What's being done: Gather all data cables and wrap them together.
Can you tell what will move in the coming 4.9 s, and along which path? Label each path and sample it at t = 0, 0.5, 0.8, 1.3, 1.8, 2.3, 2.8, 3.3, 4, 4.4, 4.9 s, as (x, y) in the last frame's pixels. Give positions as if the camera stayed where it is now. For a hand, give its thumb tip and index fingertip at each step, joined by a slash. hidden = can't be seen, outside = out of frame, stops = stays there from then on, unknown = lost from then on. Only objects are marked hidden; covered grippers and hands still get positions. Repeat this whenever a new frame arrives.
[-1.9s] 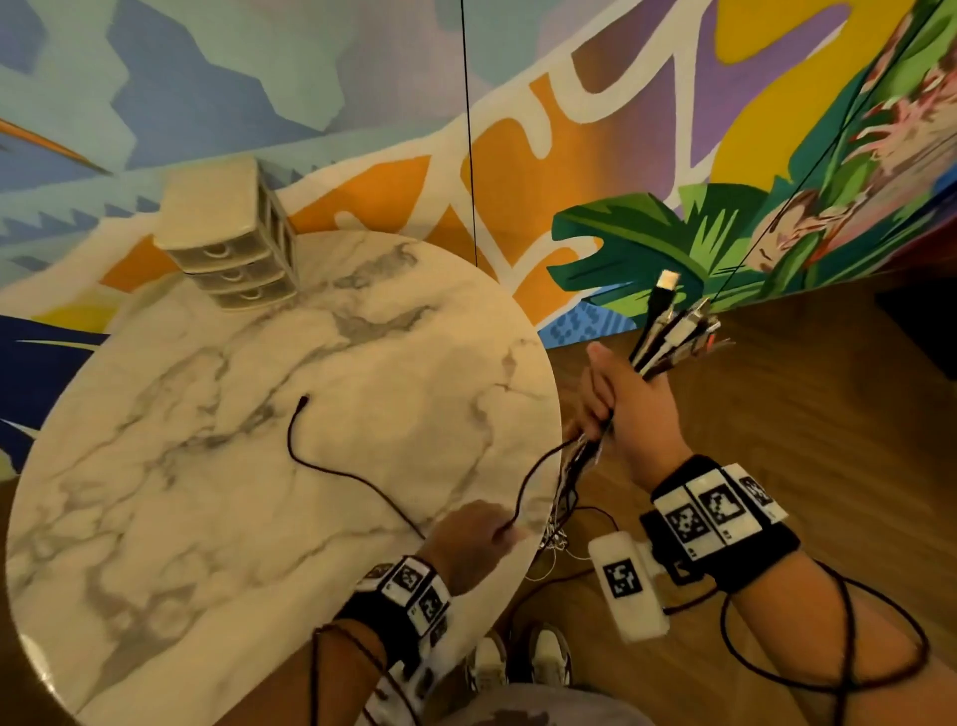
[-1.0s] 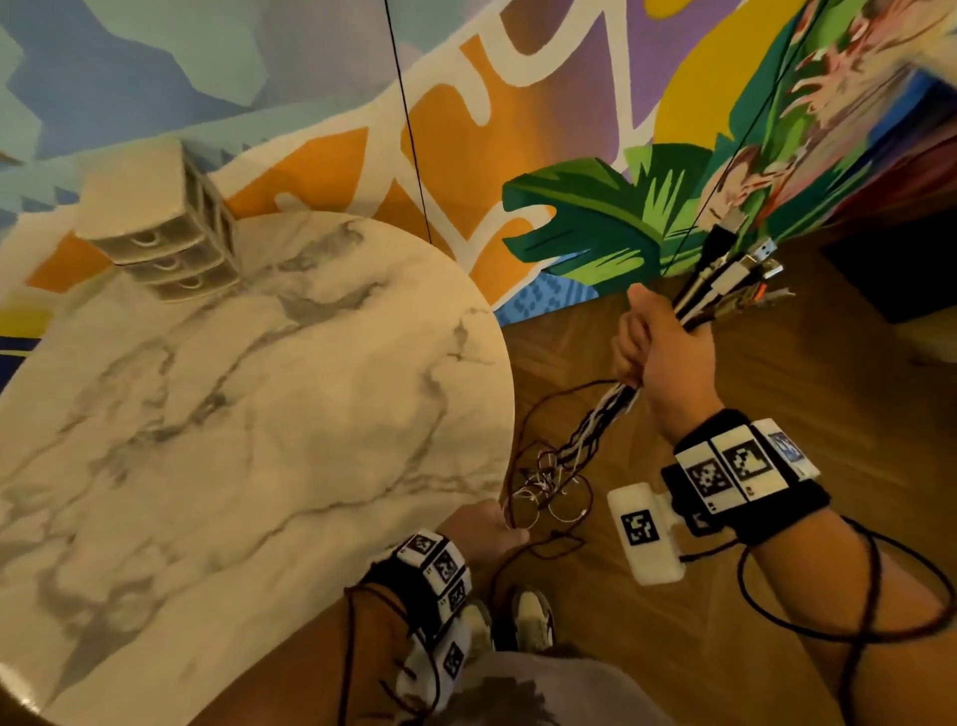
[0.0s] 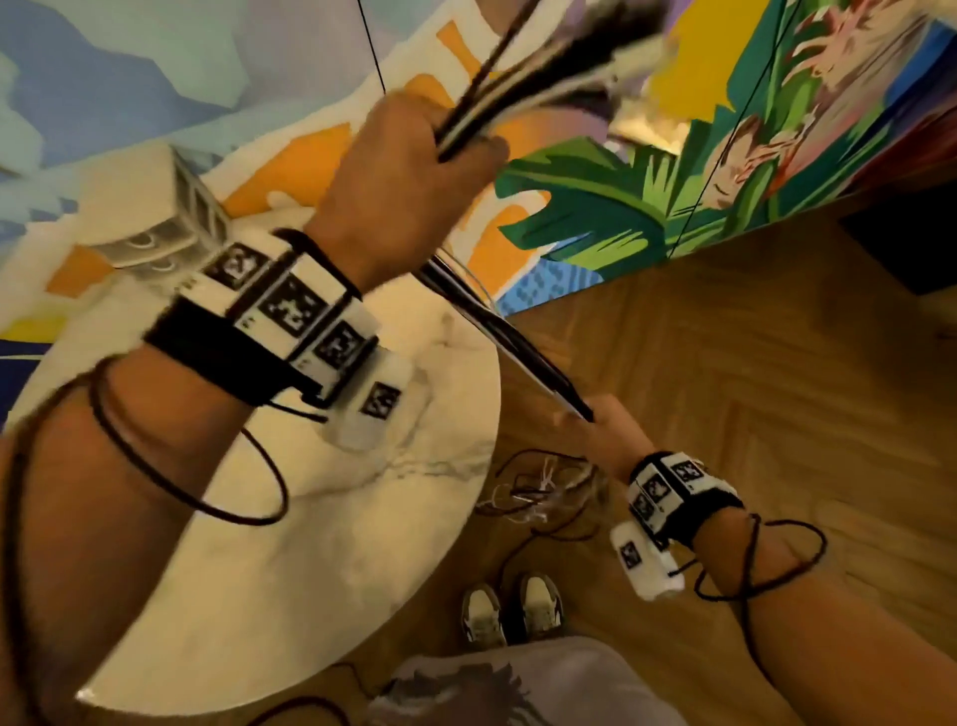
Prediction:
bundle of black and white data cables: (441, 262) (565, 310) (589, 279) (517, 171) (545, 234) (587, 270) (553, 240) (515, 206) (453, 195) (452, 199) (485, 210)
left hand: (500, 147)/(456, 194) (581, 322)/(528, 349) (641, 295)/(612, 313) (530, 126)/(522, 163) (583, 234)/(586, 236) (648, 285)/(629, 307) (588, 237)/(578, 262) (568, 172)/(565, 200) (479, 166)/(474, 172) (482, 172)/(476, 186) (515, 191)/(517, 213)
right hand: (551, 417)/(572, 433) (585, 362)/(595, 378) (566, 326)/(563, 335) (599, 423)/(616, 439) (613, 380)/(628, 406) (593, 317)/(590, 325) (586, 376)/(618, 347) (579, 408)/(572, 431) (634, 444)/(635, 461) (600, 514)/(602, 508) (574, 425)/(585, 405)

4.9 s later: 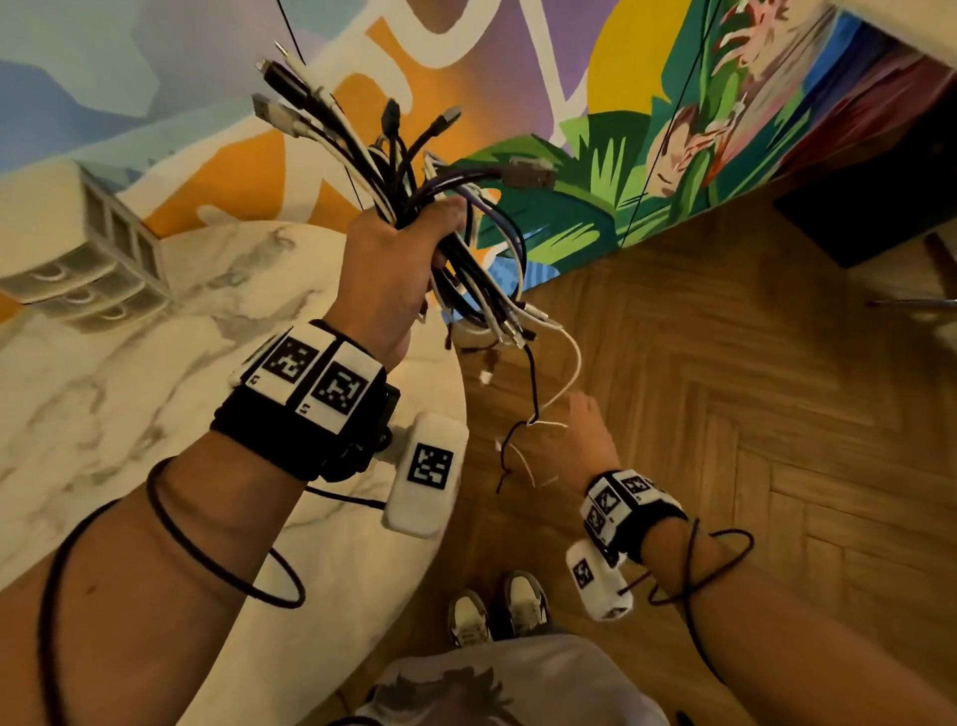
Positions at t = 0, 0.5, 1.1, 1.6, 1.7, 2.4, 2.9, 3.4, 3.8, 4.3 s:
bundle of black and white data cables: (426, 225) (410, 205) (428, 238) (410, 247) (408, 244) (486, 298) (471, 297) (464, 287) (498, 306) (459, 298)
left hand: (456, 203)/(460, 226) (441, 173)/(443, 197) (458, 223)/(463, 226) (426, 233)/(430, 245) (430, 226)/(436, 230) (514, 288)/(524, 286) (489, 273)/(492, 302) (479, 240)/(497, 275) (535, 284)/(539, 326) (454, 252)/(443, 308)
right hand: (542, 430)/(551, 409) (523, 374)/(523, 390) (553, 316)/(532, 326) (643, 339)/(641, 353) (649, 370)/(652, 390) (573, 410)/(564, 396) (538, 383)/(545, 415) (627, 470)/(640, 480) (478, 375)/(477, 354) (562, 345)/(576, 372)

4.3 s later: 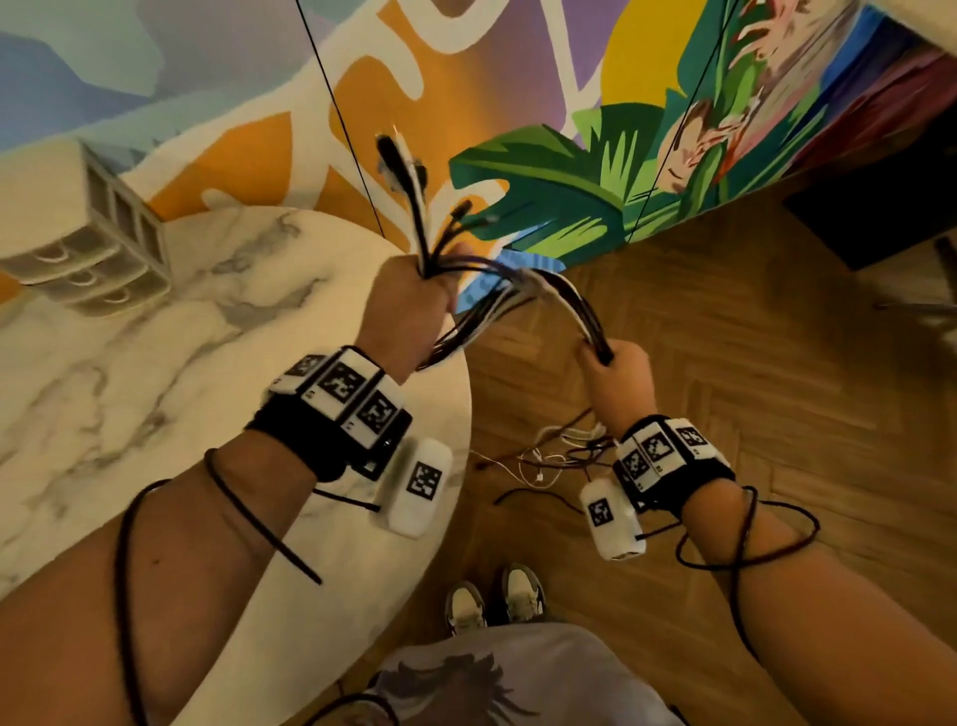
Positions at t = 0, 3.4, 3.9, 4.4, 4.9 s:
bundle of black and white data cables: (471, 292) (383, 472) (330, 369) (290, 362) (272, 356)
left hand: (468, 245)/(456, 303) (392, 356)/(371, 332) (344, 277)/(289, 312) (223, 225)/(221, 306) (154, 245)/(173, 316)
right hand: (573, 342)/(587, 371) (238, 325)/(285, 344) (340, 434)/(351, 440) (342, 402)/(368, 345) (310, 390)/(347, 397)

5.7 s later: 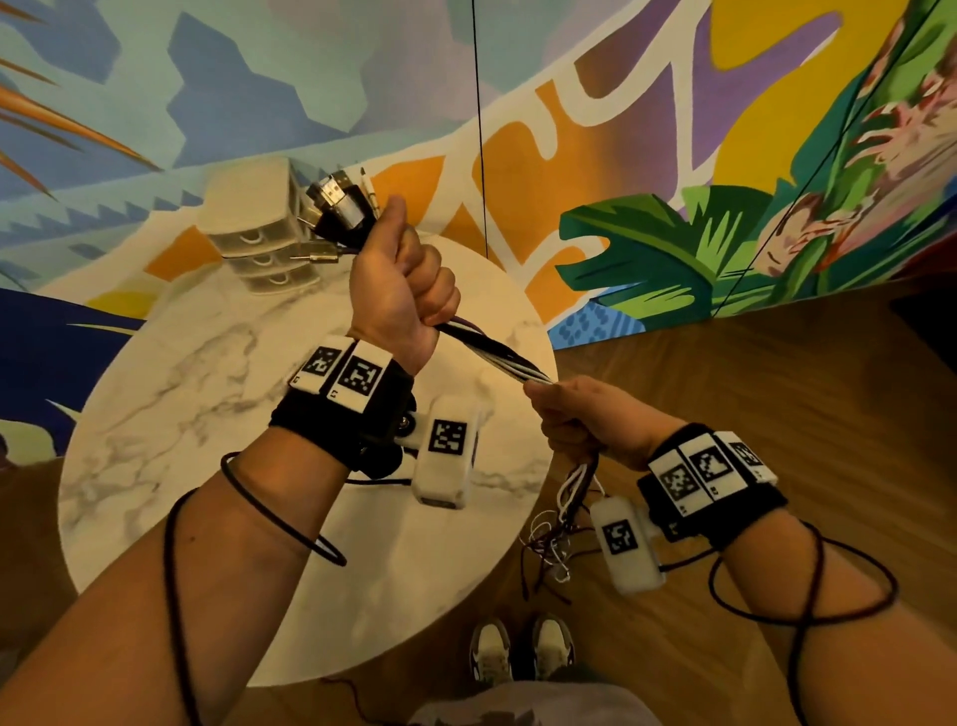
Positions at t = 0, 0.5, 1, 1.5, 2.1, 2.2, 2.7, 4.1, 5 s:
bundle of black and white data cables: (456, 329) (496, 359) (530, 335) (498, 310) (497, 319) (483, 318) (467, 292) (462, 272) (520, 312)
left hand: (400, 202)/(400, 271) (478, 430)/(470, 416) (531, 354)/(526, 374) (503, 298)/(497, 312) (519, 281)/(522, 322) (500, 263)/(495, 313) (478, 265)/(462, 310) (484, 211)/(449, 256) (530, 270)/(522, 311)
right hand: (519, 386)/(572, 403) (534, 362)/(571, 395) (555, 293)/(579, 343) (517, 373)/(530, 392) (483, 347)/(528, 356) (470, 374)/(517, 383) (459, 397)/(477, 396) (654, 422)/(660, 432) (523, 415)/(542, 347)

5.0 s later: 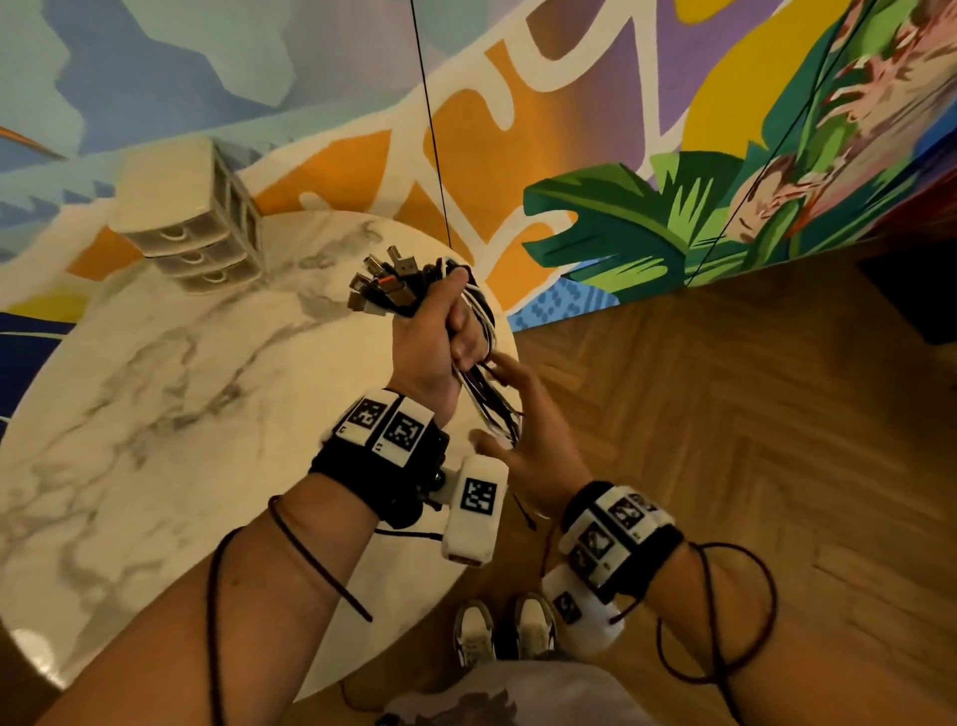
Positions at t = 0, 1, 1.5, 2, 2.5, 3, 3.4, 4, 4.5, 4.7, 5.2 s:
bundle of black and white data cables: (456, 326) (363, 311) (378, 286) (377, 286) (379, 300) (446, 460) (416, 406) (372, 330) (386, 343) (377, 353) (390, 363)
left hand: (466, 277)/(457, 327) (326, 240)/(326, 294) (372, 225)/(351, 283) (376, 232)/(366, 282) (383, 256)/(353, 314) (430, 498)/(425, 483) (397, 464)/(386, 467) (364, 346)/(376, 355) (416, 350)/(403, 394) (417, 329)/(429, 335) (393, 351)/(426, 345)
right hand: (470, 434)/(489, 357) (462, 386)/(506, 421) (452, 381)/(452, 409) (397, 378)/(416, 383) (461, 394)/(511, 419) (468, 413)/(515, 429) (429, 348)/(469, 381) (397, 319)/(414, 366) (415, 371)/(409, 384) (389, 420)/(381, 412) (393, 472)/(398, 456)

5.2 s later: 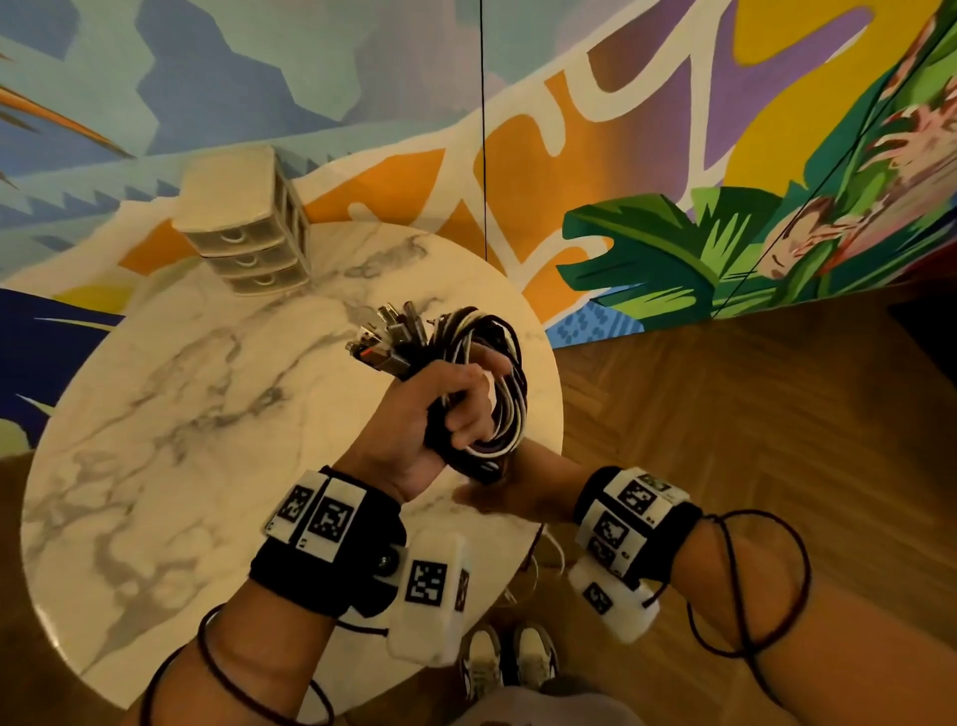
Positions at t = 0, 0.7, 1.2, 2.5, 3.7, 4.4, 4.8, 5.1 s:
bundle of black and white data cables: (464, 382) (481, 408) (500, 392) (450, 381) (435, 373) (439, 367) (417, 333) (471, 290)
left hand: (481, 372)/(511, 368) (504, 436)/(481, 443) (529, 408)/(530, 418) (455, 390)/(469, 396) (443, 392)/(458, 390) (463, 345)/(471, 379) (434, 314)/(413, 342) (486, 286)/(473, 321)
right hand: (452, 491)/(454, 475) (557, 444)/(575, 446) (520, 365)/(511, 392) (471, 356)/(457, 367) (484, 452)/(512, 463) (544, 418)/(518, 400) (547, 399)/(544, 372) (411, 418)/(430, 437)

